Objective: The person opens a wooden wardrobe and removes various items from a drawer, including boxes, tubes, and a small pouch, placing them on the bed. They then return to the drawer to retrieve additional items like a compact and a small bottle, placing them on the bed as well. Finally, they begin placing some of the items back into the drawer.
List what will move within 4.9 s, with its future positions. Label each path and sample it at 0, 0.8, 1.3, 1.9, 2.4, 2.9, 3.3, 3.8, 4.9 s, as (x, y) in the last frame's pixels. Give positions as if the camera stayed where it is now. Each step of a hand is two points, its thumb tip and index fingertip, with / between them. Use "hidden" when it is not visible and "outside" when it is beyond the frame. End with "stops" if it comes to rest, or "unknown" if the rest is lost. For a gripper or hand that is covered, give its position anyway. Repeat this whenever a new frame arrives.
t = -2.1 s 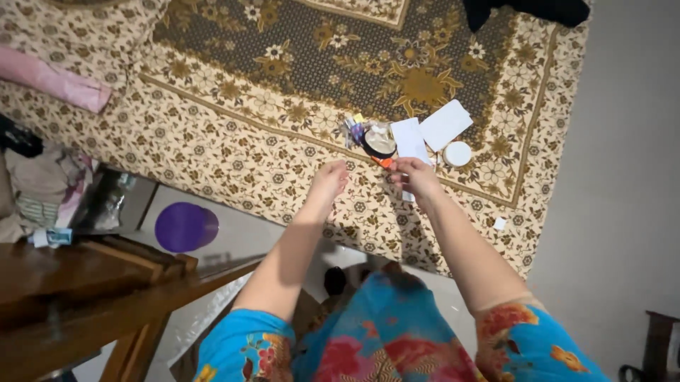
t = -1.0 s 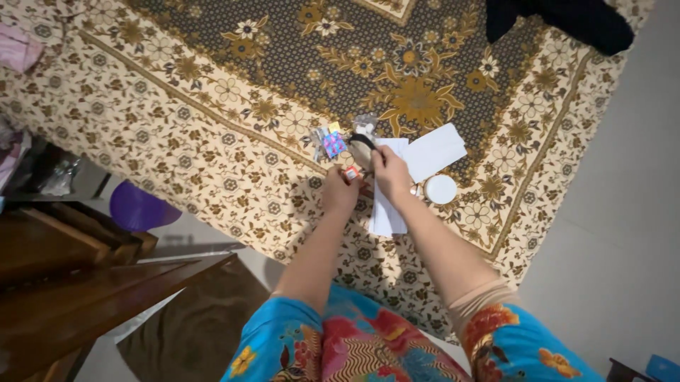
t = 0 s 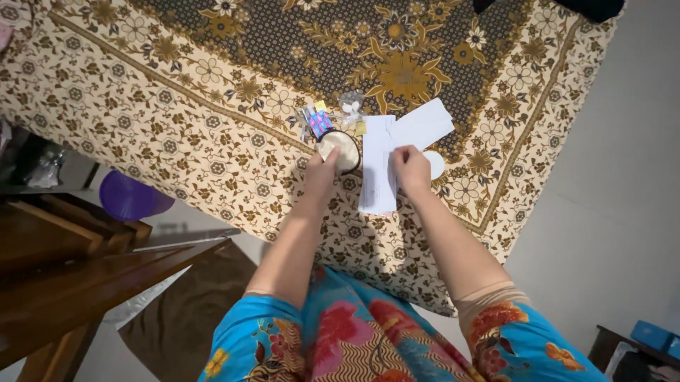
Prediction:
round beige pouch with black trim: (339, 150) (354, 167) (358, 165) (356, 170) (308, 181) (179, 359) outside outside hidden
long folded white papers: (378, 164) (374, 170) (380, 175) (375, 175) (332, 213) outside outside outside hidden
left hand: (336, 150)/(338, 151) (351, 163)/(354, 164) (355, 164)/(358, 167) (352, 167)/(356, 165) (298, 180)/(313, 173) (163, 355)/(181, 334) outside outside unknown
right hand: (393, 151)/(398, 149) (378, 176)/(389, 171) (387, 186)/(406, 182) (380, 186)/(389, 172) (349, 201)/(347, 183) (256, 328)/(225, 297) outside outside outside

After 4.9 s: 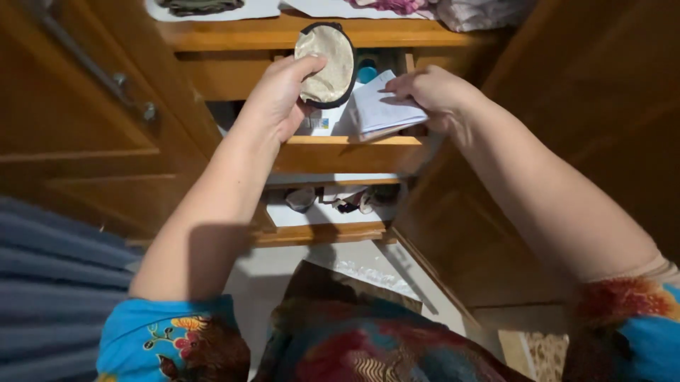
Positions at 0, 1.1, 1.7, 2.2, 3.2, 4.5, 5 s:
round beige pouch with black trim: (325, 66) (312, 74) (322, 80) (336, 83) (324, 111) stops
small orange box: hidden hidden hidden (305, 77) (320, 86) (338, 111) (314, 100)
long folded white papers: (385, 106) (346, 107) (317, 117) stops
left hand: (320, 57)/(332, 54) (321, 73)/(332, 70) (330, 82)/(339, 80) (308, 85)/(310, 48) (318, 88)/(319, 63) (306, 142)/(302, 118) (305, 115)/(309, 97)
right hand: (397, 92)/(384, 89) (372, 99)/(365, 73) (354, 67)/(356, 73) (364, 93)/(367, 86) (350, 76)/(348, 82) (348, 108)/(356, 100) (361, 100)/(359, 94)

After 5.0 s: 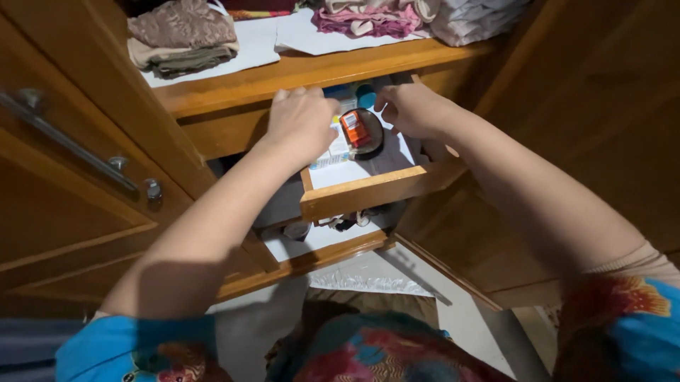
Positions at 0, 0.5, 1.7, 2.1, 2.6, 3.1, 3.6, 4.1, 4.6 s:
left hand: (334, 136)/(335, 117) (346, 132)/(339, 126) outside outside outside outside outside outside outside
right hand: (386, 115)/(381, 109) (365, 117)/(364, 110) (665, 212)/(655, 204) outside outside outside outside outside outside

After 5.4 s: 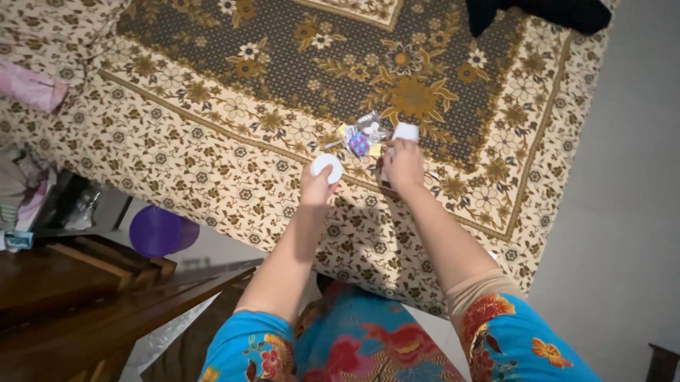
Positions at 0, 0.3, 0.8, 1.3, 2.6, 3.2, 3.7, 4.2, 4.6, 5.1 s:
round white jar: (326, 169) (316, 169) (314, 168) (314, 166) (354, 169) (348, 184) (315, 223) outside outside outside
short white envelope: (403, 140) (409, 164) (409, 164) (409, 164) (409, 164) (409, 164) (409, 164) (409, 164) hidden hidden
small scissors and nail clipper: hidden hidden hidden hidden (442, 161) (414, 192) (372, 197) (263, 265) outside outside
blue and pink patterned packet: (358, 144) (368, 139) (380, 148) (380, 148) (380, 148) (380, 148) (380, 148) hidden hidden hidden
left hand: (331, 165)/(323, 159) (320, 166)/(313, 159) (318, 164)/(311, 157) (318, 163)/(309, 156) (356, 167)/(353, 161) (352, 181)/(346, 174) (320, 210)/(321, 198) (260, 363)/(257, 311) outside outside
right hand: (387, 148)/(390, 142) (366, 152)/(365, 143) (353, 159)/(358, 153) (365, 141)/(364, 138) (439, 165)/(440, 162) (410, 178)/(415, 186) (374, 204)/(369, 210) (275, 272)/(272, 269) outside outside

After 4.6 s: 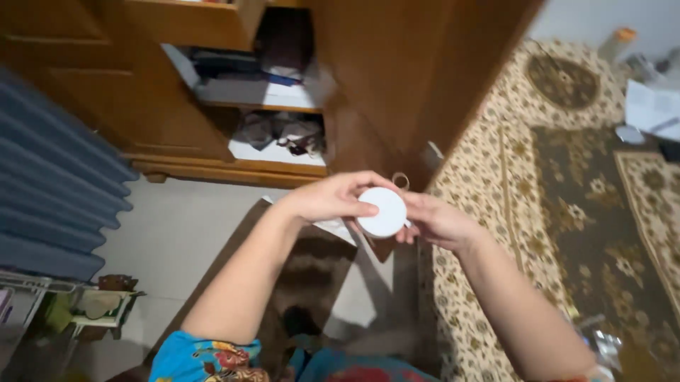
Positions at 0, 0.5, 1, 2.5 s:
round white jar: (380, 211) (238, 71) outside outside
small scissors and nail clipper: (402, 191) (274, 57) outside outside
left hand: (376, 212)/(395, 191) (232, 75)/(248, 50) outside (204, 1)/outside
right hand: (402, 202)/(383, 201) (273, 64)/(261, 65) outside outside

